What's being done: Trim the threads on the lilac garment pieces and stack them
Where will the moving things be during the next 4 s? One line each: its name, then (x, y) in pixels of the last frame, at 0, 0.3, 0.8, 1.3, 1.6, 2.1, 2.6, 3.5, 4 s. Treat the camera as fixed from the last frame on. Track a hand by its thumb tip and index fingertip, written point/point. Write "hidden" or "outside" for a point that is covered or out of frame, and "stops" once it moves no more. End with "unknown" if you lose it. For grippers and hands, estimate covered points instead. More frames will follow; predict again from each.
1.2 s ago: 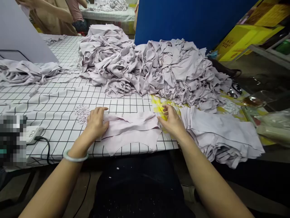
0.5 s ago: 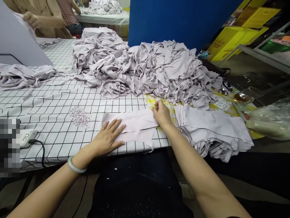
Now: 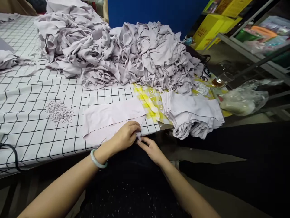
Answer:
lilac camisole with straps: (116, 121) (115, 122) (111, 120) (111, 117) (112, 118) (112, 117) (111, 115) (110, 115) (115, 124)
left hand: (134, 131)/(142, 131) (141, 137)/(145, 134) (141, 136)/(146, 136) (134, 125)/(133, 124) (134, 134)/(135, 134) (127, 116)/(132, 116) (129, 113)/(130, 116) (130, 114)/(131, 116) (129, 118)/(132, 107)
right hand: (138, 143)/(137, 143) (163, 152)/(156, 151) (145, 93)/(140, 96) (134, 127)/(130, 129) (136, 132)/(132, 134) (134, 118)/(135, 121) (135, 112)/(134, 115) (131, 112)/(133, 117) (147, 144)/(148, 141)

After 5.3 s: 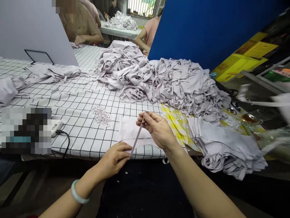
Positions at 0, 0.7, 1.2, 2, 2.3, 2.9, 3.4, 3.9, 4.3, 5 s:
lilac camisole with straps: (141, 134) (147, 131) (145, 127) (145, 126) (145, 126) (145, 125) (144, 126) (145, 126) (145, 127) (145, 136)
left hand: (128, 156)/(132, 158) (140, 143)/(141, 146) (139, 132)/(141, 135) (140, 131)/(141, 134) (140, 131)/(141, 134) (139, 131)/(141, 133) (140, 131)/(141, 134) (141, 131)/(142, 134) (140, 133)/(142, 134) unknown
right hand: (144, 114)/(140, 115) (146, 149)/(144, 155) (144, 133)/(142, 137) (143, 131)/(142, 135) (145, 130)/(143, 134) (145, 131)/(143, 134) (144, 130)/(143, 134) (144, 131)/(143, 135) (144, 136)/(142, 144) (173, 129)/(175, 128)

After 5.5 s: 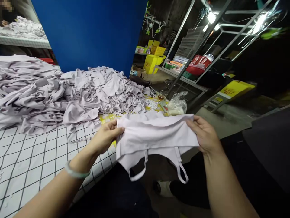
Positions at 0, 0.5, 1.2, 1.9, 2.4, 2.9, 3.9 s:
lilac camisole with straps: (156, 138) (146, 124) (149, 126) stops
lilac camisole with straps: (78, 114) (78, 114) (85, 118) (64, 179) (80, 163) (77, 165) (71, 167)
left hand: (126, 128)/(125, 126) (129, 119)/(129, 113) (71, 121)/(79, 115) outside (48, 179)/(51, 169) (43, 160)/(43, 161) (97, 179)/(100, 180)
right hand: (184, 119)/(185, 117) (161, 111)/(161, 109) (94, 123)/(92, 121) (84, 135)/(91, 132) (103, 152)/(103, 141) (101, 139)/(104, 139) (126, 188)/(123, 186)

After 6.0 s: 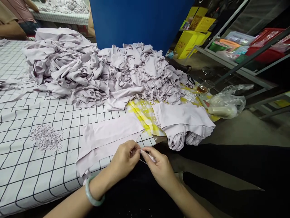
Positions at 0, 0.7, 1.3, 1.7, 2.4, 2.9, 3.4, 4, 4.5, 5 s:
lilac camisole with straps: (110, 138) (110, 137) (109, 136) (109, 135) (109, 135) (114, 138) (106, 145) (98, 155) (100, 151) (101, 152)
left hand: (140, 151)/(140, 154) (135, 135)/(138, 133) (133, 128)/(136, 131) (133, 129)/(136, 131) (132, 129)/(135, 129) (104, 145)/(103, 137) (68, 165)/(69, 167) (74, 183)/(83, 172) (77, 178)/(84, 177) (74, 186)/(83, 171)
right hand: (142, 153)/(139, 150) (142, 136)/(143, 141) (137, 127)/(138, 130) (137, 126)/(138, 129) (136, 127)/(137, 133) (149, 144)/(148, 137) (138, 142)/(134, 136) outside (99, 178)/(91, 177) (75, 187)/(66, 191)

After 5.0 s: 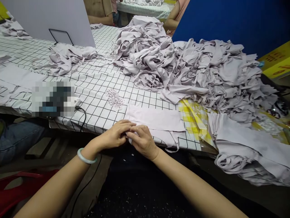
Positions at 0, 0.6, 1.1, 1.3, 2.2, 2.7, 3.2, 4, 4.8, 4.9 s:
lilac camisole with straps: (155, 123) (151, 122) (156, 120) (155, 121) (154, 121) (154, 120) (153, 117) (153, 117) (151, 122) (151, 122)
left hand: (126, 135)/(137, 129) (132, 135)/(137, 136) (140, 125)/(141, 123) (141, 135)/(141, 134) (139, 143)/(137, 145) (142, 129)/(146, 129) (144, 120)/(146, 123) (146, 121)/(148, 124) (125, 110)/(124, 112) (125, 110)/(124, 113)
right hand: (130, 136)/(124, 135) (154, 97)/(152, 103) (140, 129)/(137, 139) (139, 139)/(137, 149) (140, 146)/(140, 157) (148, 131)/(147, 138) (149, 122)/(150, 126) (147, 121)/(147, 125) (180, 115)/(178, 116) (175, 116)/(177, 118)

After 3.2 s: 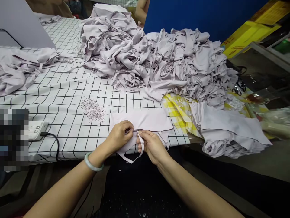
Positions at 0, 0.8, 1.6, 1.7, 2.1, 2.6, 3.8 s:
lilac camisole with straps: (140, 124) (140, 124) (139, 129) (140, 128) (136, 129) (199, 144) (226, 123)
left hand: (131, 130)/(135, 132) (134, 130)/(136, 133) (108, 123)/(107, 126) (108, 123)/(108, 126) (103, 122)/(103, 123) (152, 125)/(141, 110) (207, 114)/(204, 102)
right hand: (137, 132)/(139, 135) (135, 131)/(136, 135) (166, 114)/(165, 115) (162, 116)/(164, 117) (154, 115)/(160, 118) (273, 144)/(266, 133) (243, 116)/(243, 110)

